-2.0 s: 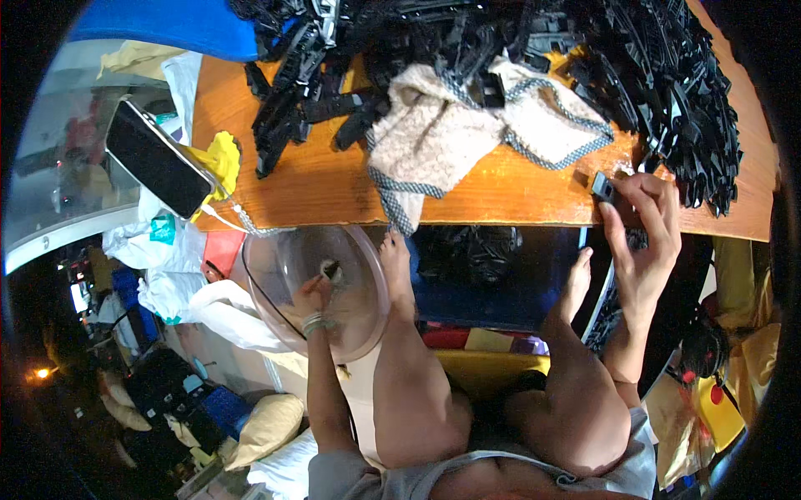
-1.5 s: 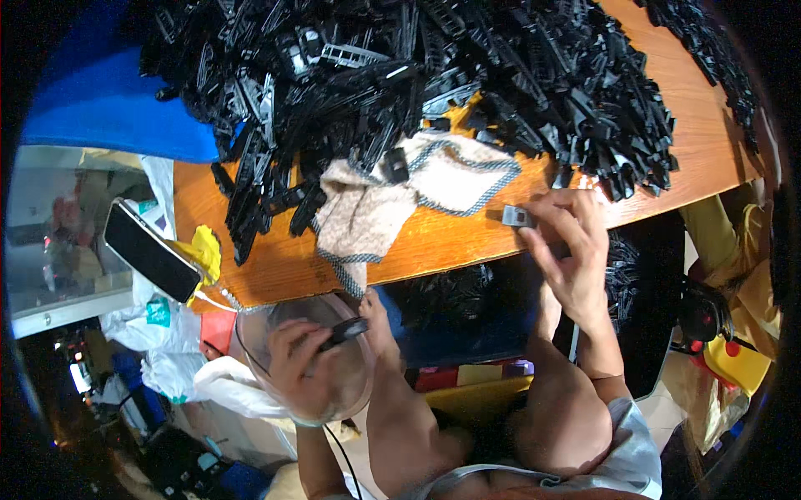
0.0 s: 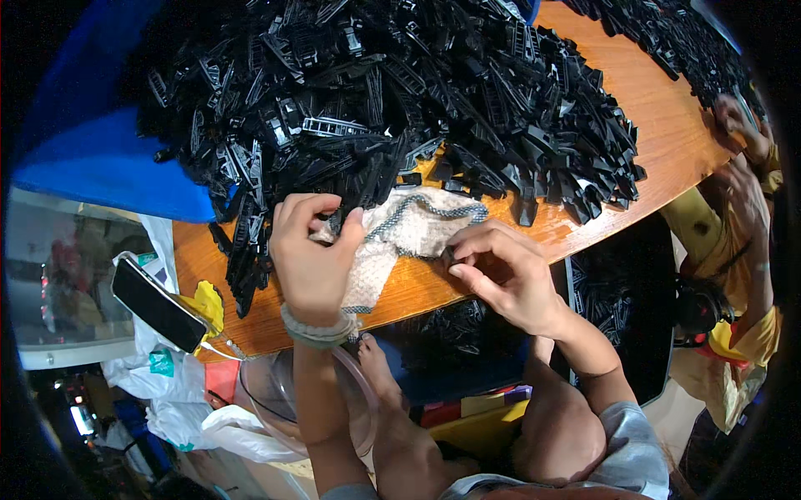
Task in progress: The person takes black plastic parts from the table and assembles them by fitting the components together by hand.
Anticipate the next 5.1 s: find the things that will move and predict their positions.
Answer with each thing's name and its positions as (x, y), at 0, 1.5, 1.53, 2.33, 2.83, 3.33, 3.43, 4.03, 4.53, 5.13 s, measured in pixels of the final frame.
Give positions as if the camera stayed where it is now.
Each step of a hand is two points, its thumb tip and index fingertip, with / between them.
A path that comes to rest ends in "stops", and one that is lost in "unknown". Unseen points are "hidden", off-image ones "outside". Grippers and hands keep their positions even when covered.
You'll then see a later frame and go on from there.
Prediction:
long black ribbed plastic part: (338, 217) (451, 281) (451, 282) hidden hidden hidden hidden hidden hidden hidden
short black plastic cover: (453, 256) (472, 277) (472, 279) hidden hidden hidden hidden hidden hidden hidden
long black ribbed plastic part: hidden hidden hidden hidden (318, 388) (418, 306) (455, 272) (442, 271) hidden hidden
short black plastic cover: hidden hidden hidden (516, 236) (527, 228) (522, 238) (504, 242) (478, 258) hidden hidden
short black plastic cover: hidden hidden hidden hidden (470, 192) (470, 192) (470, 192) (470, 192) (470, 192) (475, 224)
left hand: (353, 217)/(334, 202) (448, 289)/(446, 271) (450, 289)/(449, 271) (465, 200)/(483, 180) (310, 391)/(310, 381) (396, 339)/(398, 322) (432, 294)/(435, 275) (424, 288)/(423, 268) (430, 286)/(420, 258) (380, 216)/(374, 209)
right hand: (455, 271)/(457, 255) (491, 284)/(480, 257) (489, 287)/(478, 261) (519, 252)/(525, 223) (527, 241)/(528, 219) (518, 253)/(519, 229) (516, 255)/(517, 232) (491, 272)/(479, 245) (476, 299)/(470, 264) (480, 239)/(477, 209)

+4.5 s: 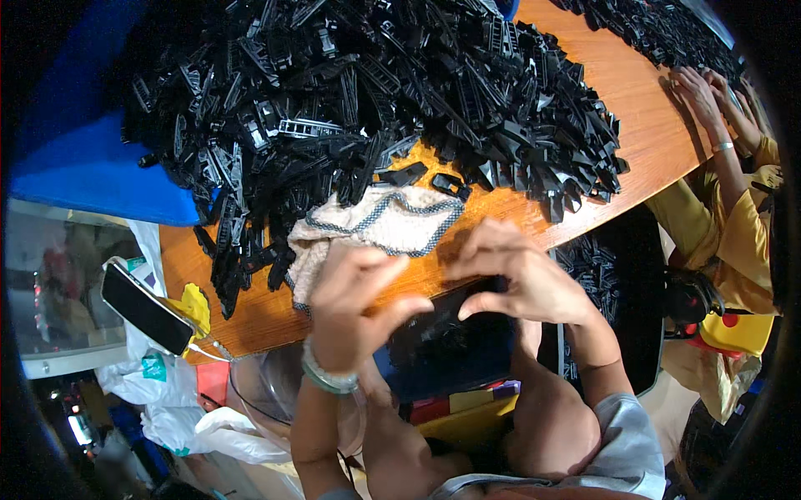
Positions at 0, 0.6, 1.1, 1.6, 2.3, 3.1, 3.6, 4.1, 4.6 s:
long black ribbed plastic part: hidden (390, 183) (425, 263) (414, 265) hidden hidden hidden hidden hidden
short black plastic cover: (449, 186) (460, 218) (463, 253) (447, 252) hidden hidden hidden hidden hidden
long black ribbed plastic part: hidden hidden hidden hidden (414, 167) (406, 266) (430, 277) (421, 281) hidden
short black plastic cover: hidden hidden hidden hidden hidden (484, 230) (470, 274) (442, 279) hidden
left hand: (415, 282)/(404, 253) (363, 211)/(357, 203) (403, 279)/(399, 266) (398, 276)/(396, 269) (394, 187)/(392, 173) (418, 269)/(403, 243) (420, 288)/(412, 269) (421, 286)/(416, 271) (449, 162)/(469, 125)
right hand: (462, 295)/(455, 259) (465, 233)/(462, 202) (481, 263)/(474, 239) (460, 264)/(446, 239) (443, 196)/(436, 178) (488, 245)/(487, 217) (478, 288)/(471, 257) (457, 288)/(446, 260) (495, 194)/(497, 170)

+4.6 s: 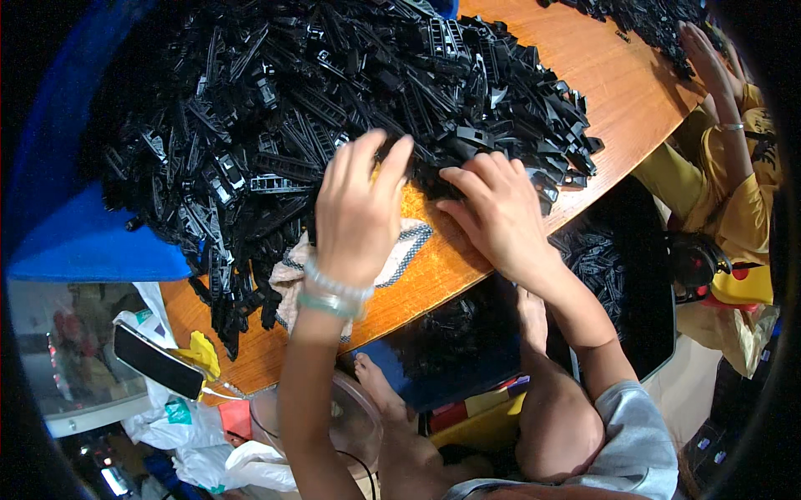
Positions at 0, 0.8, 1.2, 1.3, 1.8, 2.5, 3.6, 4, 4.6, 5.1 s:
long black ribbed plastic part: hidden (357, 267) (378, 303) (370, 303) (421, 300) (423, 302) hidden hidden hidden hidden
short black plastic cover: hidden hidden (475, 246) (465, 274) (459, 267) (455, 299) hidden hidden hidden hidden
long black ribbed plastic part: hidden (416, 246) (416, 246) (416, 246) (416, 246) (416, 246) (414, 268) (285, 398) (321, 411) (349, 398)
short black plastic cover: hidden hidden hidden hidden hidden hidden (449, 218) (462, 222) (471, 216) (501, 213)
left hand: (396, 187)/(404, 149) (347, 285)/(334, 261) (372, 327)/(357, 308) (370, 328)/(357, 312) (407, 316)/(403, 294) (409, 313)/(410, 293) (407, 276)/(410, 252) (303, 399)/(282, 392) (327, 411)/(319, 410) (355, 404)/(336, 395)
right hand: (448, 207)/(444, 183) (452, 216)/(443, 181) (476, 246)/(464, 221) (460, 288)/(449, 260) (462, 283)/(454, 251) (470, 308)/(457, 283) (461, 235)/(465, 220) (478, 222)/(467, 193) (481, 215)/(468, 189) (516, 208)/(494, 192)

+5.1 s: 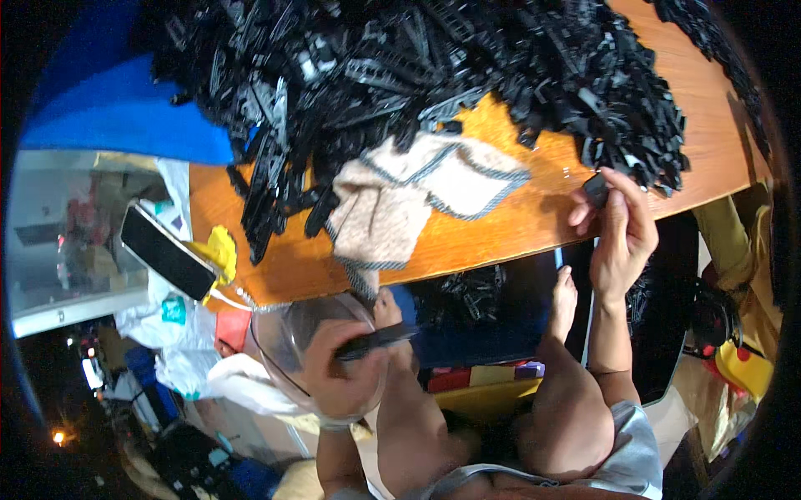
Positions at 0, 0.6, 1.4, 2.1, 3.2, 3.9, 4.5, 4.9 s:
long black ribbed plastic part: (373, 341) (478, 230) (493, 279) hidden hidden hidden hidden hidden
short black plastic cover: (596, 190) (565, 198) (512, 273) hidden hidden hidden hidden hidden
long black ribbed plastic part: hidden hidden hidden (454, 115) (324, 342) (411, 309) (491, 238) (468, 232)
short black plastic cover: hidden hidden hidden (512, 175) (550, 163) (551, 172) (537, 195) (513, 223)
left hand: (374, 348)/(357, 334) (460, 236)/(464, 207) (464, 260)/(456, 211) (431, 129)/(425, 121) (325, 349)/(319, 338) (406, 325)/(394, 302) (457, 233)/(464, 216) (461, 245)/(456, 221)
right hand: (612, 191)/(595, 166) (564, 218)/(562, 178) (517, 258)/(514, 227) (527, 192)/(533, 176) (553, 178)/(563, 158) (557, 185)/(559, 157) (539, 208)/(535, 170) (526, 234)/(522, 208)

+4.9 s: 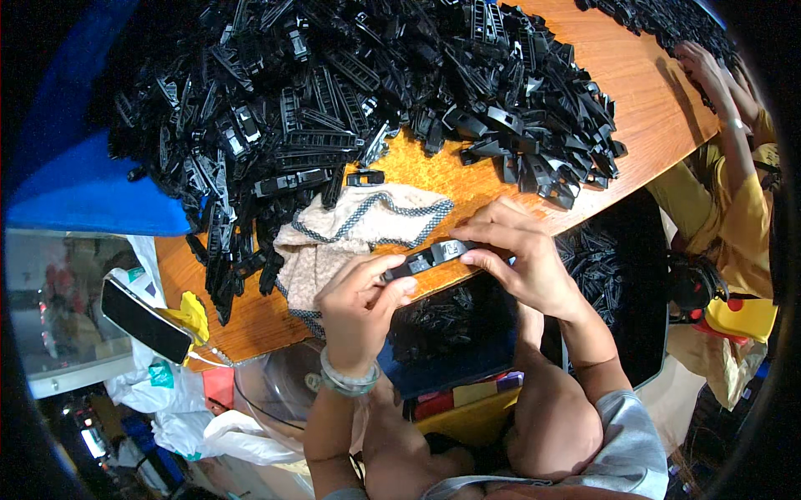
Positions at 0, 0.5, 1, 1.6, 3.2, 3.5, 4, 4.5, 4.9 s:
long black ribbed plastic part: hidden hidden hidden (400, 188) (408, 314) (422, 268) (437, 327) hidden hidden
short black plastic cover: hidden hidden hidden (474, 162) (476, 214) (454, 258) (457, 321) hidden hidden
left hand: (407, 278)/(400, 257) (415, 270)/(408, 252) (383, 148)/(372, 153) (383, 202)/(376, 207) (401, 323)/(390, 306) (413, 282)/(404, 259) (420, 304)/(392, 265) (322, 163)/(321, 136) (356, 205)/(347, 169)
right hand: (464, 257)/(456, 234) (458, 264)/(447, 239) (464, 135)/(474, 124) (487, 183)/(488, 150) (473, 232)/(475, 204) (467, 272)/(454, 244) (447, 293)/(436, 258) (472, 188)/(478, 175) (479, 186)/(494, 153)

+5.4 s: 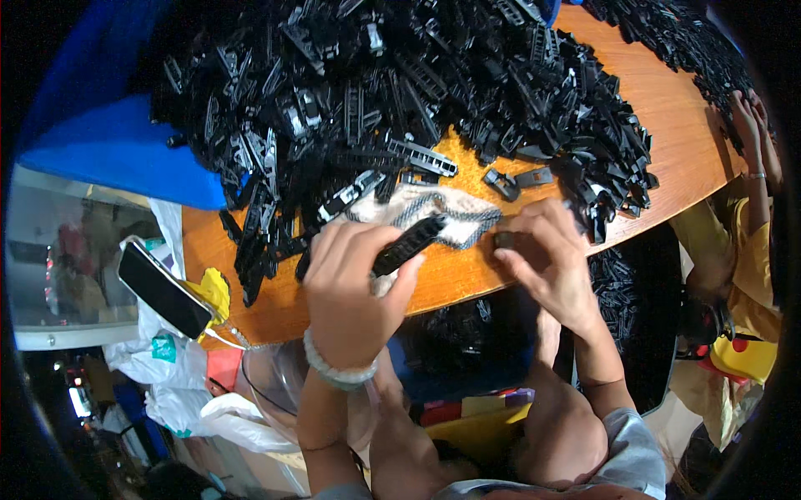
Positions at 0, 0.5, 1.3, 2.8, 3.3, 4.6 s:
long black ribbed plastic part: (408, 245) (300, 381) (453, 273) hidden hidden hidden
short black plastic cover: (508, 241) (520, 237) (488, 268) hidden hidden hidden
long black ribbed plastic part: hidden hidden hidden (344, 353) (321, 379) (314, 399)
short black plastic cover: (534, 177) (534, 177) (534, 177) (549, 163) (562, 155) (536, 212)
left hand: (405, 261)/(390, 236) (303, 383)/(291, 376) (437, 282)/(430, 268) (337, 362)/(325, 339) (322, 389)/(317, 377) (304, 402)/(298, 390)
right hand: (504, 253)/(512, 227) (528, 246)/(533, 225) (501, 276)/(497, 253) (551, 184)/(564, 151) (563, 173)/(563, 139) (543, 233)/(536, 199)

